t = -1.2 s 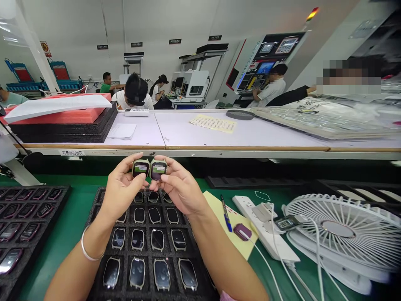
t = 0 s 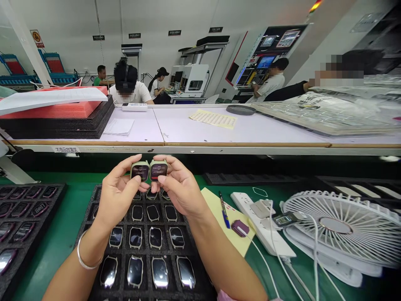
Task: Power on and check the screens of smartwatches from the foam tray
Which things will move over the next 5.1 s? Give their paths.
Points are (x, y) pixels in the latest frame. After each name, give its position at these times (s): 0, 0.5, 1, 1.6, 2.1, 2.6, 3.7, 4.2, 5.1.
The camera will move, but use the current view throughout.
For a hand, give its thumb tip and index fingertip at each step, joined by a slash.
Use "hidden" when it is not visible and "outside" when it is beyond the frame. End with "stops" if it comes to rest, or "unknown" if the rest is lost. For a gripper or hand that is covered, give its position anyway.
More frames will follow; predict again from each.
green-cased square smartwatch: (140, 171) (77, 273) (126, 226) (130, 168) (104, 191) stops
green-cased square smartwatch: (159, 171) (175, 189) (208, 225) (147, 172) (123, 192) (118, 193) stops
green-cased square smartwatch: (136, 194) (136, 194) (136, 194) (136, 194) (136, 194) (136, 194) (136, 194) (139, 194) (134, 185)
left hand: (140, 176)/(141, 157) (53, 237)/(101, 209) (118, 196)/(135, 183) (137, 174)/(135, 160) (107, 194)/(106, 182) (104, 195)/(101, 185) (110, 200)/(105, 189) (142, 194)/(139, 193) (141, 189)/(137, 180)

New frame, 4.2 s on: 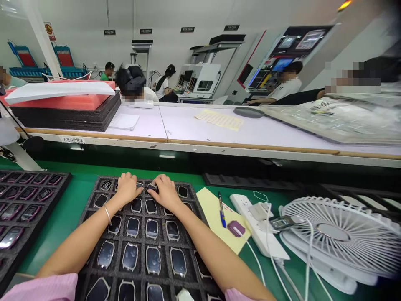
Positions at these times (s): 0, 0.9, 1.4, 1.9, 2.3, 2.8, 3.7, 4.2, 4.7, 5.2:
green-cased square smartwatch: (139, 186) (136, 178) (136, 178) (137, 182) stops
left hand: (142, 187)/(139, 186) (141, 182)/(139, 173) (140, 183)/(138, 173) (143, 183)/(141, 177) stops
right hand: (150, 190)/(151, 187) (149, 185)/(145, 175) (152, 185)/(147, 174) stops

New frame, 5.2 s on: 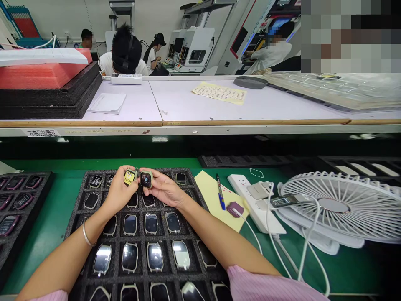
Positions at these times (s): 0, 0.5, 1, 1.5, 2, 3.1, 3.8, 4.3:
green-cased square smartwatch: (129, 177) (130, 177) (133, 174) (136, 176) stops
left hand: (137, 181)/(134, 171) (138, 180)/(134, 171) (132, 168)/(132, 164) (138, 177)/(135, 169) (139, 178)/(135, 170) (142, 179)/(137, 170) (140, 180)/(138, 172) (139, 177)/(137, 172)

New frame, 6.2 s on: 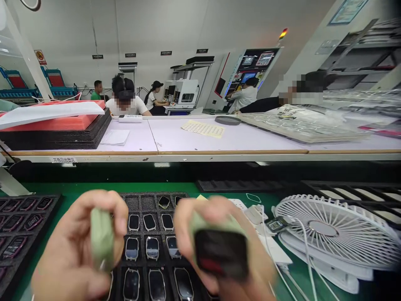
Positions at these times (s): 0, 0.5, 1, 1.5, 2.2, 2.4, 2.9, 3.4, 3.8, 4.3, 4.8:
green-cased square smartwatch: hidden (131, 174) (134, 172) (134, 173) (135, 174) (135, 175) (135, 174) (135, 175) (137, 174) (139, 175) (140, 176)
green-cased square smartwatch: (219, 249) (156, 172) stops
right hand: (239, 267)/(193, 215) (159, 182)/(153, 161) (154, 180)/(151, 163) (153, 181)/(150, 162) (155, 180)/(151, 163) (154, 181)/(150, 163) (153, 183)/(150, 163) (151, 181)/(148, 163) (152, 183)/(151, 162) (150, 180)/(150, 164) (150, 175)/(150, 165)

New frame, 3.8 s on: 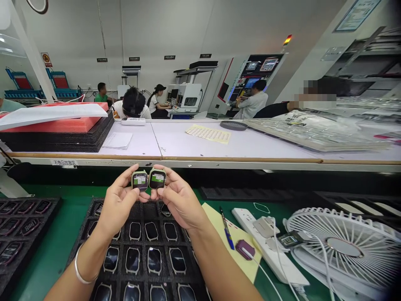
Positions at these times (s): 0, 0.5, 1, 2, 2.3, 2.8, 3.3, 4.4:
right hand: (155, 190)/(154, 167) (153, 187)/(153, 170) (153, 181)/(153, 170) (160, 176)/(155, 169) (165, 171)/(158, 166) (158, 187)/(154, 167) (155, 186)/(153, 167) (154, 184)/(150, 169)

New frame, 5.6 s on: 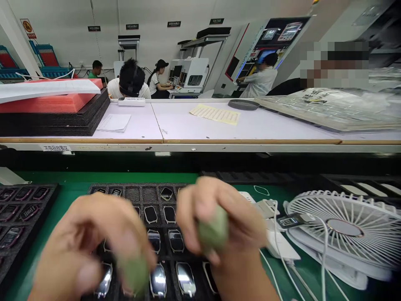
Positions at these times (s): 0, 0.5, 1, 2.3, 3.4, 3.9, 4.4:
green-cased square smartwatch: (213, 227) (229, 222) (246, 216) (157, 168) stops

